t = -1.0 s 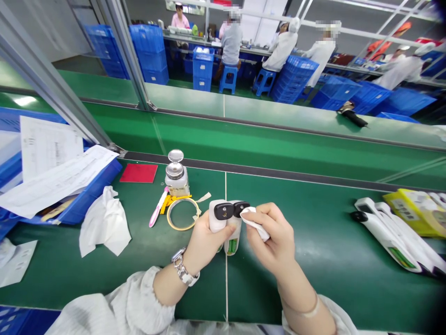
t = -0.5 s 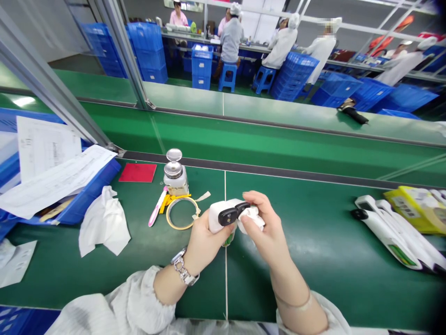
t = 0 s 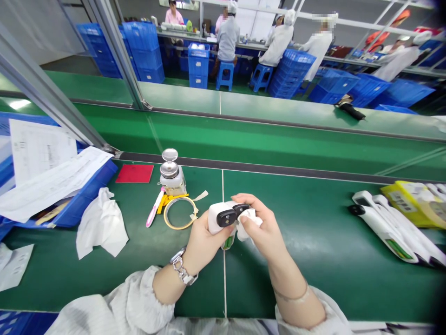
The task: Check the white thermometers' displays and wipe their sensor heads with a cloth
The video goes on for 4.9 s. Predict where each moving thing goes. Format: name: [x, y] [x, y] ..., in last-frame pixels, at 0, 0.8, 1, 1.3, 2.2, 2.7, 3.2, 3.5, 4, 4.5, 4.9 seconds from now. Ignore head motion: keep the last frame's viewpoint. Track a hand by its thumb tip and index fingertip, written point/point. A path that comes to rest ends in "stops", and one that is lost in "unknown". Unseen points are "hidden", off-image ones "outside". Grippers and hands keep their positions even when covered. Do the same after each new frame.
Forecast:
white thermometer with black head: [219, 218] [219, 220] [219, 220] [219, 220] [219, 221] [216, 224] [216, 225] [216, 225] [223, 226] [215, 227] [212, 230]
white thermometer with black head: [233, 224] [234, 226] [234, 226] [234, 226] [235, 226] [235, 229] [236, 229] [236, 229] [240, 232] [237, 239] [234, 247]
small white wiping cloth: [248, 222] [249, 224] [248, 224] [248, 225] [249, 226] [257, 229] [258, 227] [258, 226] [256, 220] [256, 232] [257, 237]
left hand: [234, 224]/[229, 216] [235, 225]/[230, 218] [234, 225]/[230, 218] [235, 225]/[230, 218] [236, 227]/[231, 220] [233, 226]/[230, 218] [233, 230]/[231, 222] [233, 230]/[231, 222] [234, 225]/[236, 219] [230, 242]/[232, 210] [230, 245]/[234, 210]
right hand: [241, 218]/[236, 203] [240, 220]/[237, 208] [240, 221]/[238, 208] [240, 221]/[238, 208] [241, 221]/[239, 208] [254, 220]/[241, 199] [257, 218]/[250, 199] [258, 217]/[252, 199] [238, 220]/[239, 202] [234, 242]/[233, 217] [234, 249]/[233, 218]

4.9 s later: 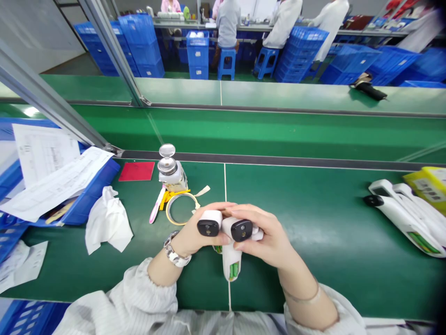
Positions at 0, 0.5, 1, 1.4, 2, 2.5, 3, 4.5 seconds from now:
white thermometer with black head: [211, 226] [190, 219] [169, 233] [170, 235] [169, 237] [160, 235] [180, 231] [197, 236]
white thermometer with black head: [233, 244] [215, 254] [186, 282] [185, 277] [184, 282] [181, 278] [205, 267] [220, 272]
small white wiping cloth: [257, 234] [254, 210] [205, 176] [164, 162] [161, 169] [206, 255] [223, 254] [236, 256]
left hand: [230, 242]/[234, 206] [203, 239]/[219, 214] [168, 271]/[205, 235] [163, 280]/[208, 239] [166, 279]/[207, 238] [163, 269]/[197, 226] [199, 256]/[216, 220] [221, 262]/[233, 228]
right hand: [234, 246]/[231, 214] [245, 215]/[247, 199] [203, 175]/[193, 169] [169, 163]/[159, 158] [160, 168]/[164, 171] [221, 231]/[197, 242] [227, 255]/[214, 254] [248, 260]/[235, 271]

